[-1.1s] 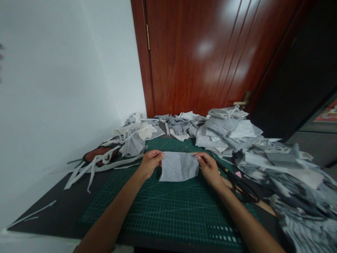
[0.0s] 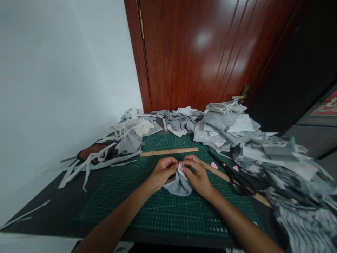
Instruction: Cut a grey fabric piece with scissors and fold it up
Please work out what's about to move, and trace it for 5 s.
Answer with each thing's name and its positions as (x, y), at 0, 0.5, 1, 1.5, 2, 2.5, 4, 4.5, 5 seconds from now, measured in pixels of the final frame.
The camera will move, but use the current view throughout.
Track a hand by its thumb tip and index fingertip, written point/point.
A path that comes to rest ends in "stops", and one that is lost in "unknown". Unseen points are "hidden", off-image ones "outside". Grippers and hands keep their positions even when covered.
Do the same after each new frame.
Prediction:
left hand: (182, 165)/(178, 167) (183, 165)/(179, 167) (180, 162)/(178, 164) (182, 164)/(181, 165) (183, 166)/(180, 167) (183, 165)/(181, 167) (182, 164)/(174, 157) (182, 166)/(176, 157) (181, 166)/(175, 159)

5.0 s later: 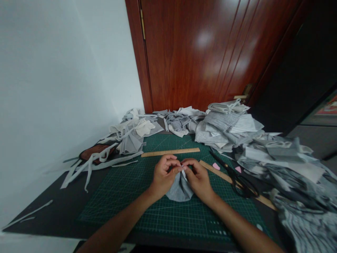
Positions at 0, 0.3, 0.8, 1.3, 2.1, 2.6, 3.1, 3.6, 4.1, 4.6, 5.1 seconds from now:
left hand: (183, 167)/(176, 160) (182, 165)/(180, 162) (185, 167)/(183, 168) (184, 166)/(182, 168) (186, 170)/(183, 168) (186, 169)/(183, 169) (185, 169)/(183, 169) (185, 170)/(182, 169) (185, 169)/(183, 169) (185, 169)/(183, 169) (186, 170)/(181, 161)

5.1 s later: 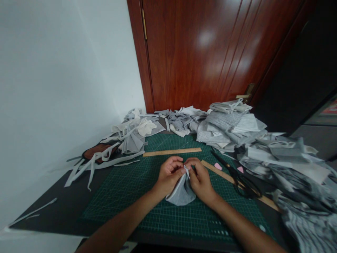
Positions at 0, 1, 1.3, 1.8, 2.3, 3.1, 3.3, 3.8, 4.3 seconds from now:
left hand: (188, 169)/(182, 161) (187, 168)/(182, 158) (186, 169)/(181, 157) (185, 166)/(179, 156) (185, 167)/(180, 155) (185, 168)/(180, 154) (186, 169)/(181, 154) (185, 170)/(181, 152) (184, 168)/(180, 150)

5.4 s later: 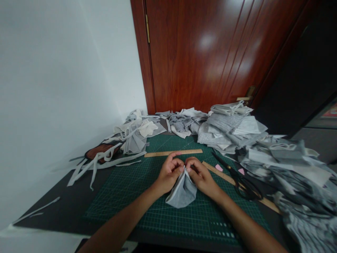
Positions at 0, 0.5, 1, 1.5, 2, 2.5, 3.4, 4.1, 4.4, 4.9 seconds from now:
grey fabric piece with white edging: (182, 192) (183, 193) (183, 192) (183, 192) (185, 189) (190, 168) (191, 172) (187, 184) stops
left hand: (186, 167)/(182, 154) (187, 170)/(184, 154) (187, 168)/(182, 155) (186, 168)/(184, 156) (185, 170)/(184, 157) (191, 172)/(184, 160) (195, 187)/(181, 155) (191, 181)/(190, 169) (189, 171)/(186, 175) (189, 171)/(184, 175)
right hand: (187, 168)/(187, 172) (185, 169)/(186, 171) (185, 169)/(185, 167) (186, 169)/(185, 170) (188, 166)/(187, 169) (206, 155)/(203, 157) (201, 156)/(199, 158) (193, 163)/(191, 165) (193, 162)/(191, 165) (195, 160)/(193, 163)

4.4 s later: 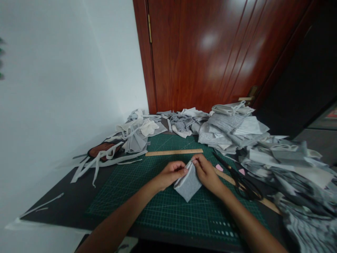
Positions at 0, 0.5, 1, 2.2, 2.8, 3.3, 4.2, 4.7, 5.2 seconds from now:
grey fabric piece with white edging: (189, 183) (189, 182) (187, 182) (186, 182) (187, 178) (190, 185) (185, 190) (183, 171) (188, 172)
left hand: (190, 170)/(186, 174) (189, 169)/(184, 174) (189, 170)/(183, 173) (188, 171)/(184, 174) (183, 167)/(187, 162) (192, 175)/(187, 175) (189, 170)/(187, 173) (180, 158)/(179, 162) (182, 159)/(181, 164)
right hand: (193, 161)/(192, 164) (195, 159)/(194, 163) (193, 161)/(191, 164) (192, 165)/(189, 166) (196, 163)/(192, 162) (194, 164)/(190, 165) (188, 167)/(185, 169) (188, 161)/(186, 160) (192, 159)/(190, 162)

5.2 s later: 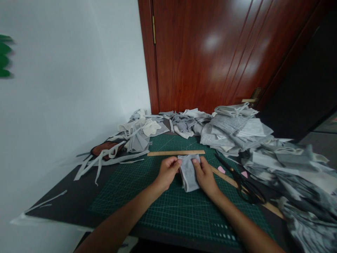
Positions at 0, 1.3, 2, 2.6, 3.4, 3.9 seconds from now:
left hand: (184, 160)/(182, 164) (187, 164)/(186, 165) (186, 165)/(187, 167) (184, 166)/(188, 170) stops
right hand: (194, 160)/(192, 163) (189, 168)/(184, 165) (187, 169)/(186, 167) (189, 168)/(185, 169) (190, 170)/(184, 168) (191, 173)/(183, 166)

